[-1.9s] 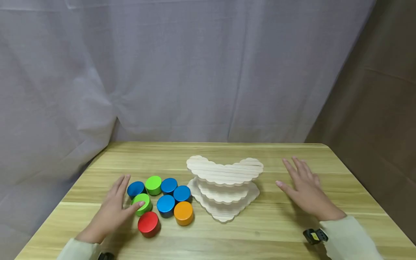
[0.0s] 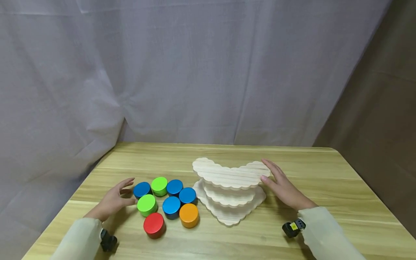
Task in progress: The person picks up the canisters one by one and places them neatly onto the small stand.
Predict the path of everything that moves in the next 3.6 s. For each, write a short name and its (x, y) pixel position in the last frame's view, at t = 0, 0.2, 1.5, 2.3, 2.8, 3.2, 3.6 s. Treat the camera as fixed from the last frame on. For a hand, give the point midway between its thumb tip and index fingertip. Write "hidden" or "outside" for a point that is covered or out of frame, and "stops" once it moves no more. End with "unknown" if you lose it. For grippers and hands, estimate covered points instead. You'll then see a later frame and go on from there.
blue round canister: (142, 191) (142, 191) (140, 187) (138, 173) (153, 165) (174, 161) (197, 154)
left hand: (145, 188) (148, 190) (150, 189) (149, 173) (164, 165) (184, 161) (207, 154)

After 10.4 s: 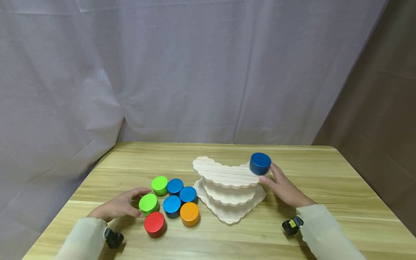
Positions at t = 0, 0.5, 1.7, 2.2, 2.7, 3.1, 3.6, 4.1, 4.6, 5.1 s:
green round canister: (149, 204) (149, 204) (142, 192) (148, 182) (169, 176) (189, 172) (210, 168) (225, 167) (236, 165) (243, 166)
left hand: (156, 202) (160, 205) (155, 193) (161, 182) (181, 176) (200, 173) (220, 170) (235, 170) (245, 167) (252, 170)

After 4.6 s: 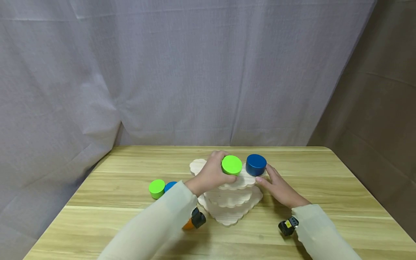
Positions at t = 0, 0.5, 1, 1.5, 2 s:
green round canister: (232, 166) (239, 168) stops
left hand: (241, 168) (248, 171) (251, 172) (250, 172) (248, 166)

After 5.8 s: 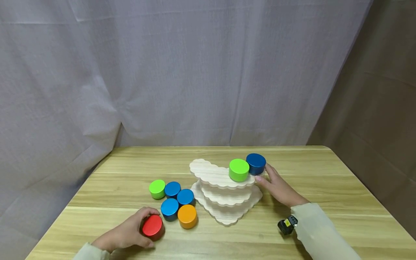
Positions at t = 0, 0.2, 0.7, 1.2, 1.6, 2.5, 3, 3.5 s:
red round canister: (153, 227) (153, 227) (153, 227) (152, 216) (163, 201) (195, 177) (204, 168) hidden
left hand: (165, 228) (165, 228) (165, 228) (164, 217) (174, 203) (205, 177) (214, 168) unknown

